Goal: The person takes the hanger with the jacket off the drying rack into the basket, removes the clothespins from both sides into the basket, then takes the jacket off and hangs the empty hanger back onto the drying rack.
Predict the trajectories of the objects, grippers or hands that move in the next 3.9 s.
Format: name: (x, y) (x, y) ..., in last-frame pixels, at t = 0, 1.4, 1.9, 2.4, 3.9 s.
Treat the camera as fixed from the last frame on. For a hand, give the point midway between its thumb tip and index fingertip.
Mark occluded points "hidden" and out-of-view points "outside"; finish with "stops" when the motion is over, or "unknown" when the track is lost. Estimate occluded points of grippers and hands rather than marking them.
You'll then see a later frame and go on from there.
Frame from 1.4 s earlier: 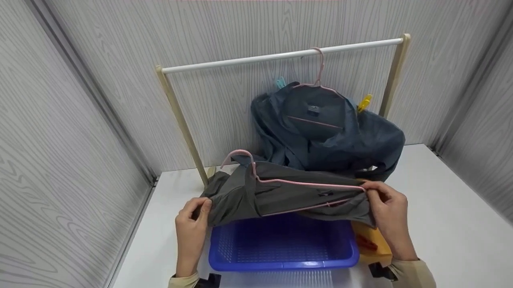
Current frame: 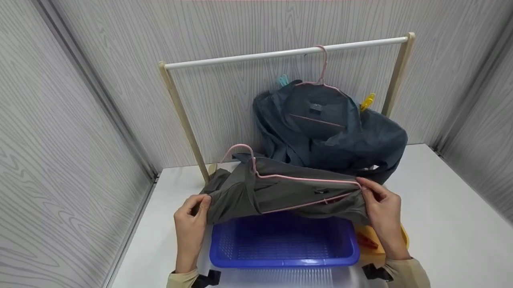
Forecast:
grey jacket: (281, 192) (281, 193) (281, 192) (280, 195) (278, 204)
pink wire hanger: (261, 189) (260, 179) (264, 179) (268, 184) (308, 198)
left hand: (208, 194) (209, 193) (214, 193) (218, 195) (240, 196)
right hand: (356, 178) (316, 205) (291, 222) (285, 235) (338, 185)

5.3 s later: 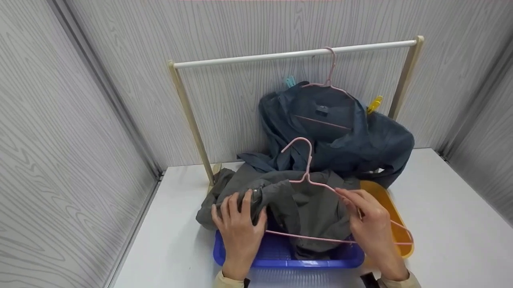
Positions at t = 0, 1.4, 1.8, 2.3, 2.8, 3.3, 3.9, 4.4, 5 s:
pink wire hanger: (305, 204) (326, 197) (321, 198) (320, 199) (326, 199) (332, 200) (334, 199) (339, 180) (334, 184)
left hand: (255, 196) (225, 194) (250, 195) (244, 200) (237, 194) (241, 196) (244, 202) (252, 213) (249, 212)
right hand: (336, 191) (358, 185) (353, 187) (350, 188) (357, 186) (366, 184) (369, 184) (375, 182) (368, 183)

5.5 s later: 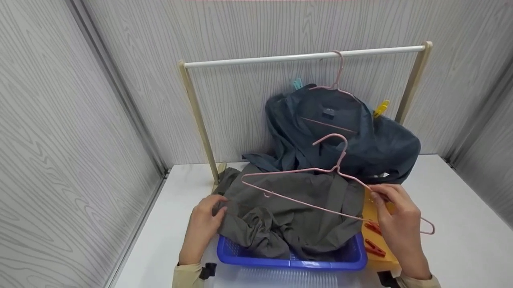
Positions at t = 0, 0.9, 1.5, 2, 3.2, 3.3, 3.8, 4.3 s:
pink wire hanger: (333, 190) (325, 192) (323, 194) (322, 195) (320, 169) (318, 158) (299, 114) (289, 99)
left hand: (224, 201) (196, 163) (202, 138) (203, 134) stops
right hand: (367, 188) (358, 189) (355, 190) (354, 190) (354, 161) (351, 151) (326, 103) (311, 90)

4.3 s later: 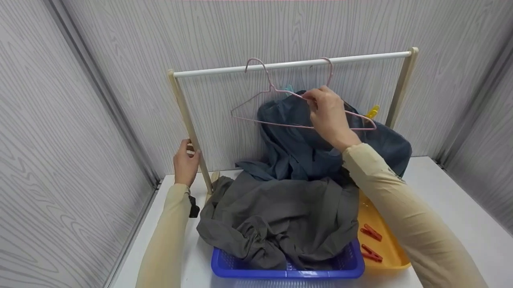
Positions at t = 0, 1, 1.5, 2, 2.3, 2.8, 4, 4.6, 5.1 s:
pink wire hanger: (281, 106) (262, 117) (262, 120) stops
left hand: (195, 141) (196, 142) (195, 144) (197, 154) (199, 164) (208, 188) (211, 198) (224, 198) (225, 199)
right hand: (303, 97) (287, 113) (290, 121) (301, 128) (319, 130) (340, 160) (330, 182) (327, 183) (325, 181)

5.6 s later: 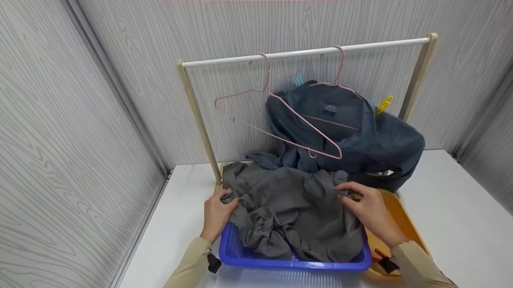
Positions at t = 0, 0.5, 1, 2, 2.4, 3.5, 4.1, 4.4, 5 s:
yellow plastic tray: (390, 234) (394, 240) (395, 241) (385, 218) stops
left hand: (233, 190) (233, 191) (233, 190) (233, 192) (233, 192) (230, 193) (241, 207) (246, 210) (270, 231)
right hand: (335, 190) (339, 195) (345, 202) (333, 196) (335, 198) (330, 207) stops

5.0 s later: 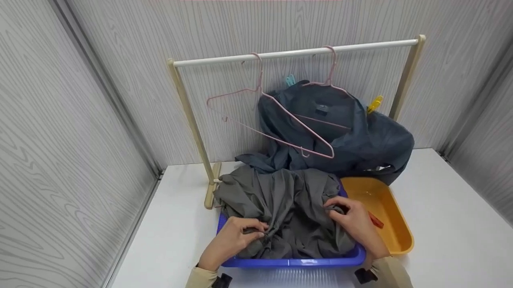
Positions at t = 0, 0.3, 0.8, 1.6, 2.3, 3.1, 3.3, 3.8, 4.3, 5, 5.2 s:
left hand: (263, 231) (273, 238) (249, 211) (234, 207) (249, 213) (259, 226) (241, 201) (223, 199) (226, 205) (218, 200) (219, 196)

